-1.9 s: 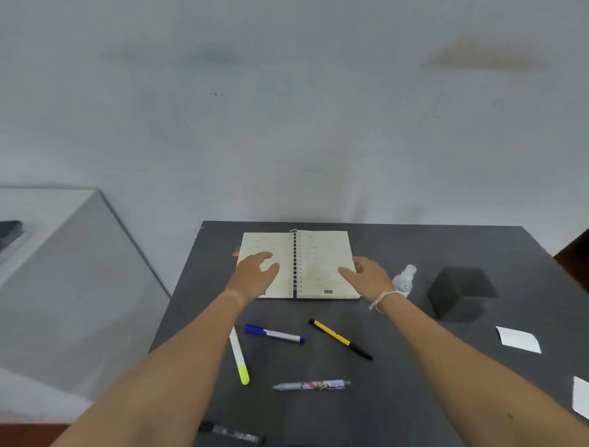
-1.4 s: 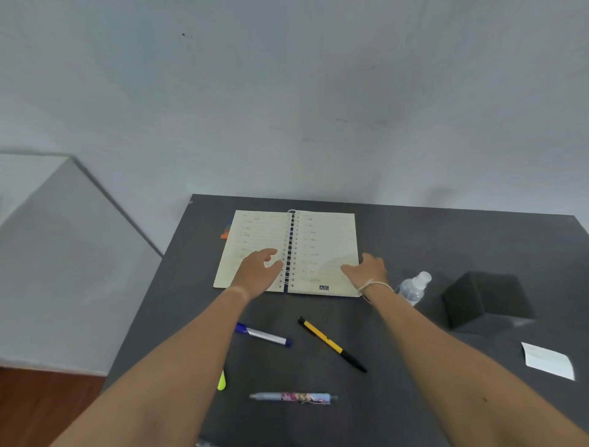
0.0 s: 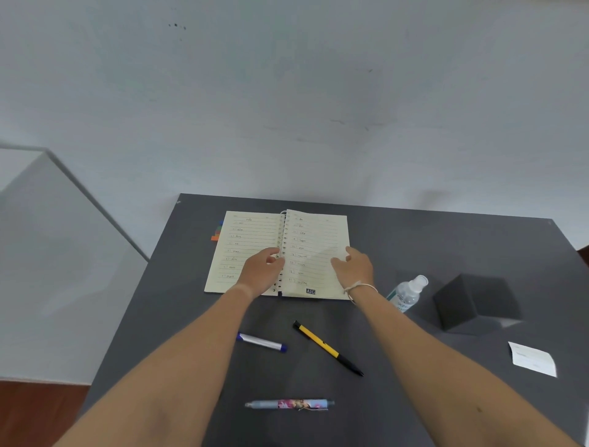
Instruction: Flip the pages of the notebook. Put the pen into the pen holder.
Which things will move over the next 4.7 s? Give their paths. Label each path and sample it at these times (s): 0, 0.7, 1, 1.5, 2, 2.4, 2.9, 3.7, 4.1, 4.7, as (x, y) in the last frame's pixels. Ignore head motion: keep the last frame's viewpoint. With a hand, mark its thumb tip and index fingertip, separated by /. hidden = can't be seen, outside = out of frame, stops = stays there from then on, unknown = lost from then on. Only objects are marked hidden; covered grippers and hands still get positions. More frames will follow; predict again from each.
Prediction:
lined notebook page: (315, 253) (279, 236) (264, 234) (257, 248) (252, 251) stops
white and neon yellow highlighter: (208, 377) (208, 377) (208, 377) (208, 377) (208, 377) (208, 377) (208, 377) (183, 376) (167, 367) (212, 376)
yellow and black pen: (329, 348) (329, 348) (329, 348) (329, 348) (329, 348) (329, 348) (329, 348) (312, 342) (256, 327) (297, 328)
white marker with blue cap: (259, 341) (259, 341) (259, 341) (259, 341) (259, 341) (259, 341) (259, 341) (259, 341) (248, 337) (290, 320)
left hand: (282, 257)/(280, 247) (254, 220)/(261, 226) (241, 217)/(254, 226) (232, 252)/(223, 217) (271, 276)/(272, 258) (257, 276)/(257, 260) (236, 306)/(237, 294) (197, 360)/(191, 352) (173, 362)/(170, 366) (220, 372)/(213, 379)
right hand: (339, 258)/(344, 250) (308, 216)/(278, 232) (303, 226)/(285, 241) (309, 244)/(309, 258) (304, 268)/(308, 260) (311, 272)/(311, 261) (318, 296)/(318, 290) (312, 349)/(314, 347) (258, 339)/(258, 331) (297, 344)/(301, 340)

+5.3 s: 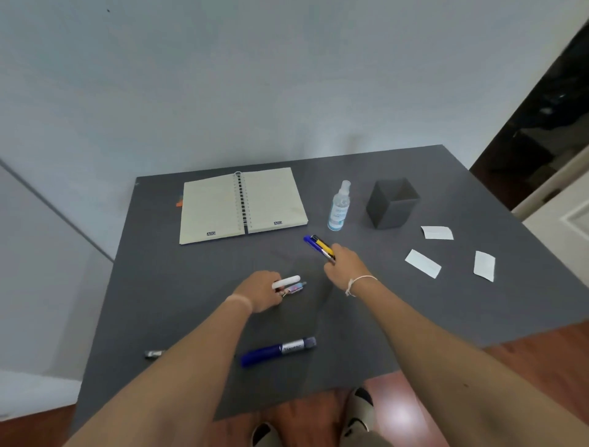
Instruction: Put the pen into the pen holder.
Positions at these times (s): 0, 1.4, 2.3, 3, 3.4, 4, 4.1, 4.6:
white and neon yellow highlighter: (281, 283) (401, 156) (384, 186) stops
yellow and black pen: (329, 251) (436, 159) (407, 188) stops
white marker with blue cap: (323, 253) (431, 148) (394, 182) stops
light blue cartoon-patterned pen: (286, 291) (399, 157) (389, 184) stops
clear and black pen: (157, 354) (157, 354) (157, 354) (157, 354) (157, 354) (195, 344) (199, 345) (300, 268)
thick blue marker: (279, 350) (279, 350) (279, 350) (279, 350) (279, 350) (270, 348) (277, 344) (352, 253)
left hand: (279, 297)/(278, 292) (410, 152)/(405, 144) (391, 163)/(392, 154) (352, 174)/(355, 164) (256, 242)/(263, 230) (204, 356)/(213, 345) (209, 352)/(215, 344) (311, 265)/(311, 259)
right hand: (330, 261)/(331, 260) (434, 156)/(432, 150) (421, 167)/(414, 158) (385, 183)/(372, 175) (305, 251)/(295, 249) (268, 355)/(262, 339) (273, 349)/(270, 333) (352, 257)/(354, 247)

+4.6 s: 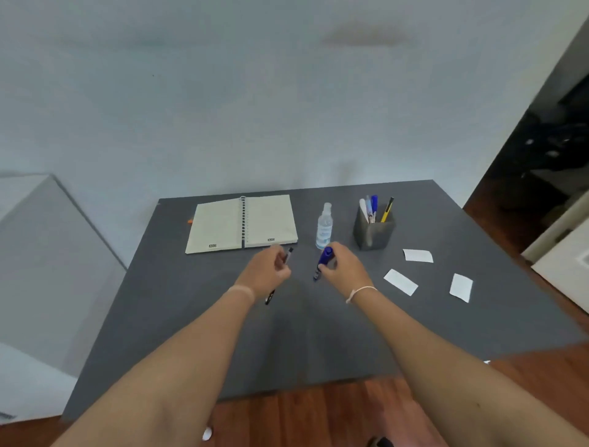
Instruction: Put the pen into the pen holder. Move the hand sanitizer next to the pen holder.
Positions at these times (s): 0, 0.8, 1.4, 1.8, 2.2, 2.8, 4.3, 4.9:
clear and black pen: (279, 275) (355, 206) (346, 164) stops
thick blue marker: (323, 263) (382, 206) (356, 166) stops
black square pen holder: (374, 229) (374, 229) (374, 229) (373, 230) (370, 196) (350, 182) stops
clear hand sanitizer bottle: (324, 227) (324, 227) (324, 227) (324, 227) (324, 227) hidden (324, 228) (357, 201)
left hand: (285, 269)/(285, 264) (381, 194)/(375, 187) (367, 208)/(361, 198) (364, 226)/(369, 220) (360, 188)/(371, 187) (340, 171)/(347, 175) (297, 188)/(299, 191) (329, 199)/(324, 196)
right hand: (322, 265)/(324, 257) (401, 197)/(402, 189) (406, 213)/(399, 209) (396, 226)/(384, 218) (387, 195)/(378, 186) (364, 179)/(357, 173) (325, 220)/(320, 211) (361, 184)/(359, 190)

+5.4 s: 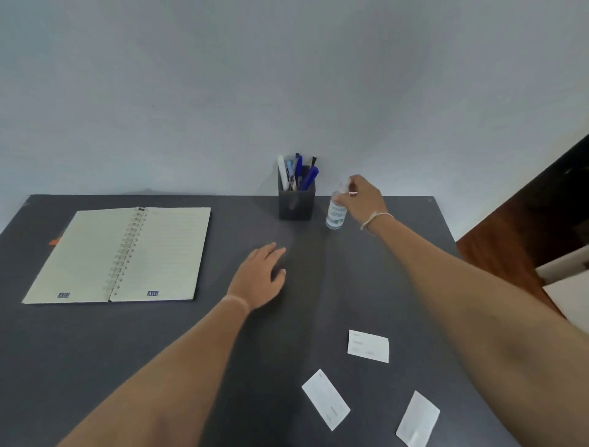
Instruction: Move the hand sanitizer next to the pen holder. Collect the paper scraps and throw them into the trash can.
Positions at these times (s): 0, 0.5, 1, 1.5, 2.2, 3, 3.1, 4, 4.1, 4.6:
clear hand sanitizer bottle: (338, 206) (331, 194) stops
white paper scrap: (368, 346) (368, 346) (368, 346) (368, 346) (367, 347) (375, 350) (376, 351) (342, 354) (345, 356) (377, 374)
white paper scrap: (326, 399) (326, 399) (326, 399) (326, 399) (325, 395) (322, 383) (324, 378) (338, 353) (341, 354) (375, 370)
left hand: (283, 269)/(282, 248) (288, 270)/(286, 252) (287, 274)/(285, 253) (294, 325)/(294, 297) (330, 399)/(327, 355) (317, 379)/(319, 374) (312, 373)/(323, 375) (323, 354)/(339, 344) (327, 355)/(342, 346) (360, 369)/(374, 359)
right hand: (338, 187)/(342, 188) (331, 177)/(333, 179) (334, 180)/(343, 169) (361, 278)/(363, 260) (375, 357)/(371, 327) (382, 367)/(381, 360) (386, 365)/(386, 369) (361, 352)/(349, 330) (365, 355)/(356, 330) (415, 415)/(421, 376)

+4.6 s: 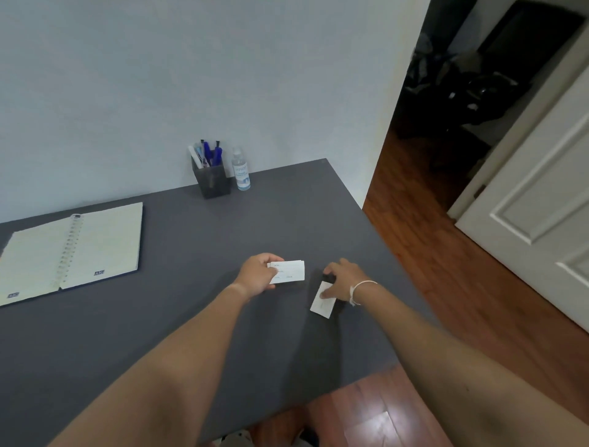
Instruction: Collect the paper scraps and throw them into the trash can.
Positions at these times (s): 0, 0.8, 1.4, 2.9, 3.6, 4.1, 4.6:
white paper scrap: (286, 271) (268, 268) (248, 262) (243, 249) (336, 214) (375, 210) (358, 222)
white paper scrap: (286, 271) (268, 268) (247, 262) (243, 248) (336, 213) (376, 210) (358, 222)
white paper scrap: (324, 300) (305, 281) (250, 262) (243, 249) (336, 214) (375, 211) (358, 223)
left hand: (273, 271)/(284, 263) (254, 270)/(264, 260) (234, 265)/(243, 253) (228, 249)/(237, 238) (311, 212)/(316, 204) (358, 209)/(347, 198) (356, 210)/(345, 199)
right hand: (321, 294)/(325, 271) (315, 270)/(311, 265) (266, 256)/(266, 251) (263, 248)/(253, 236) (347, 219)/(348, 207) (382, 217)/(384, 207) (365, 224)/(363, 217)

